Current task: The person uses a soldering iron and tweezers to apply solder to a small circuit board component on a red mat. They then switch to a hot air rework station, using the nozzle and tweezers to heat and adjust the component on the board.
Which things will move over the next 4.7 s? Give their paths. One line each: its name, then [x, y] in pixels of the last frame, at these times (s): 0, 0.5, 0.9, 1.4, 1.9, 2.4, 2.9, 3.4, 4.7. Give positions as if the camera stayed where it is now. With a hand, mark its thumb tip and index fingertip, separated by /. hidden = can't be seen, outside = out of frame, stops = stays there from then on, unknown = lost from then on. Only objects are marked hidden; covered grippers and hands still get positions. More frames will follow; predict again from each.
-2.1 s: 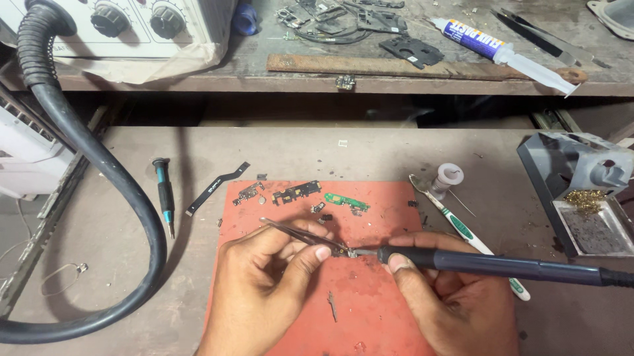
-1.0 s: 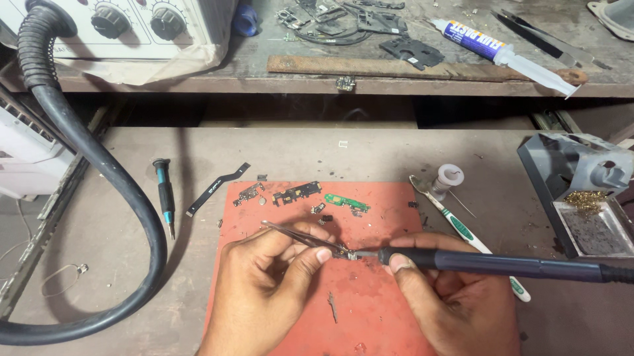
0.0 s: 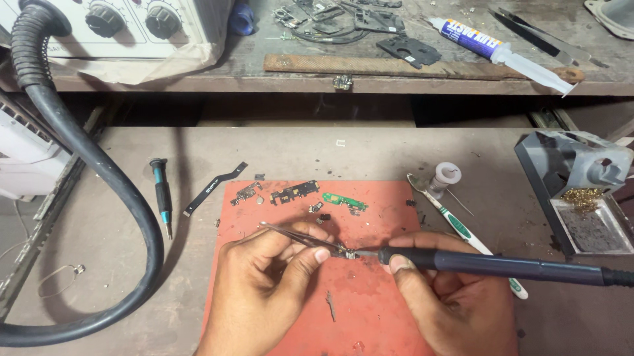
dark blue soldering iron: [485, 265] [487, 265] [485, 265] [485, 264] [484, 265] [484, 265] [487, 263] [488, 261] outside
silver metal tweezers: [300, 235] [304, 236] [303, 237] [303, 237] [304, 237] [304, 238] [307, 237] [310, 240] [427, 232]
left hand: [323, 248]/[328, 238] [323, 252]/[327, 239] [326, 248]/[329, 236] [323, 250]/[329, 241] [325, 250]/[329, 241] [324, 252]/[328, 242] [327, 252]/[328, 239] [327, 253]/[330, 240] [387, 229]/[401, 214]
right hand: [401, 267]/[399, 249] [402, 267]/[400, 252] [400, 264]/[399, 248] [401, 267]/[399, 250] [398, 263]/[397, 250] [400, 265]/[397, 250] [401, 262]/[398, 248] [400, 260]/[397, 249] [585, 248]/[592, 237]

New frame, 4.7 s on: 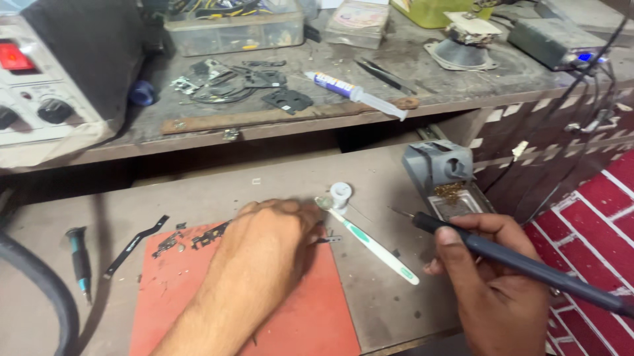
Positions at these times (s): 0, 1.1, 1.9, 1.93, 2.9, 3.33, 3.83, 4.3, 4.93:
dark blue soldering iron: [510, 259] [534, 165] [459, 181] stops
left hand: [299, 242]/[310, 228] [455, 156]/[465, 144] [447, 183]/[455, 167] [437, 179]/[444, 163] outside outside outside unknown
right hand: [445, 235]/[452, 225] [508, 161]/[514, 165] [459, 200]/[456, 183] [451, 195]/[449, 177] [232, 127]/[236, 118] [154, 92]/[162, 90] [111, 112]/[116, 111] [104, 123]/[115, 104] [201, 257]/[190, 182]

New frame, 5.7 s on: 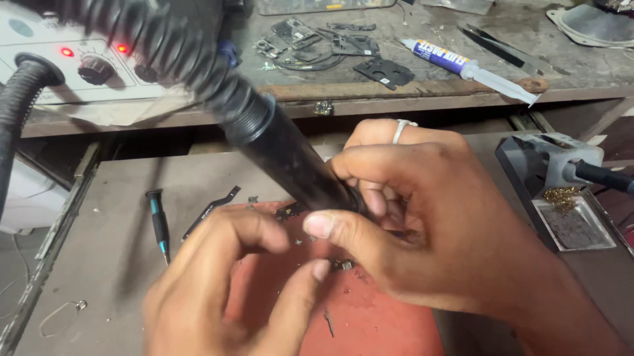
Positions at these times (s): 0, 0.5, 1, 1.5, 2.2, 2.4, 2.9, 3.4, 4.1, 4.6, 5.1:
silver metal tweezers: hidden hidden [374, 230] [430, 215] [442, 242] [437, 238] [421, 246] [418, 246] [426, 258] stops
black hot air gun handpiece: [297, 163] [321, 164] [282, 163] [289, 169] [274, 171] [276, 174] [246, 177] [256, 181] stops
left hand: [326, 270]/[292, 233] [355, 218]/[289, 105] [318, 201]/[277, 119] [324, 204]/[291, 135] [311, 200]/[268, 134] [311, 201]/[269, 135] [289, 198]/[251, 147] [294, 205]/[257, 152] [294, 207]/[258, 154] stops
right hand: [323, 230]/[329, 193] [334, 214]/[347, 195] [394, 238]/[386, 216] [441, 243]/[447, 226] [432, 254]/[417, 237] [432, 243]/[417, 237] [408, 260]/[417, 239] [406, 261]/[413, 240] [413, 275]/[423, 254] stops

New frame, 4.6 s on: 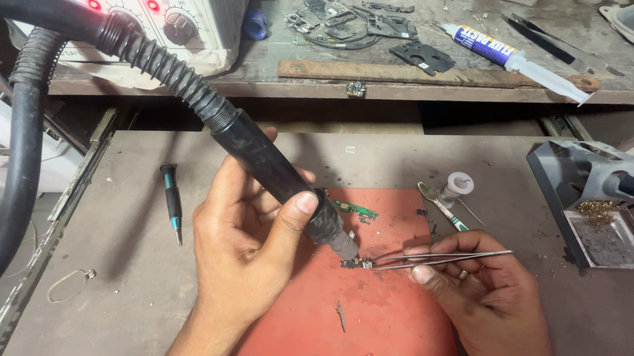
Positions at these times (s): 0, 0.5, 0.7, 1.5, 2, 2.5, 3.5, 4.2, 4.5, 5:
black hot air gun handpiece: [267, 165] [268, 166] [271, 167] [273, 169] [272, 168] [270, 168] [281, 172] [285, 173] stops
left hand: [308, 198]/[272, 135] [309, 198]/[273, 136] [312, 199]/[277, 138] [314, 201]/[279, 140] [312, 201]/[277, 140] [313, 200]/[276, 138] [324, 207]/[275, 130] [327, 210]/[280, 132] stops

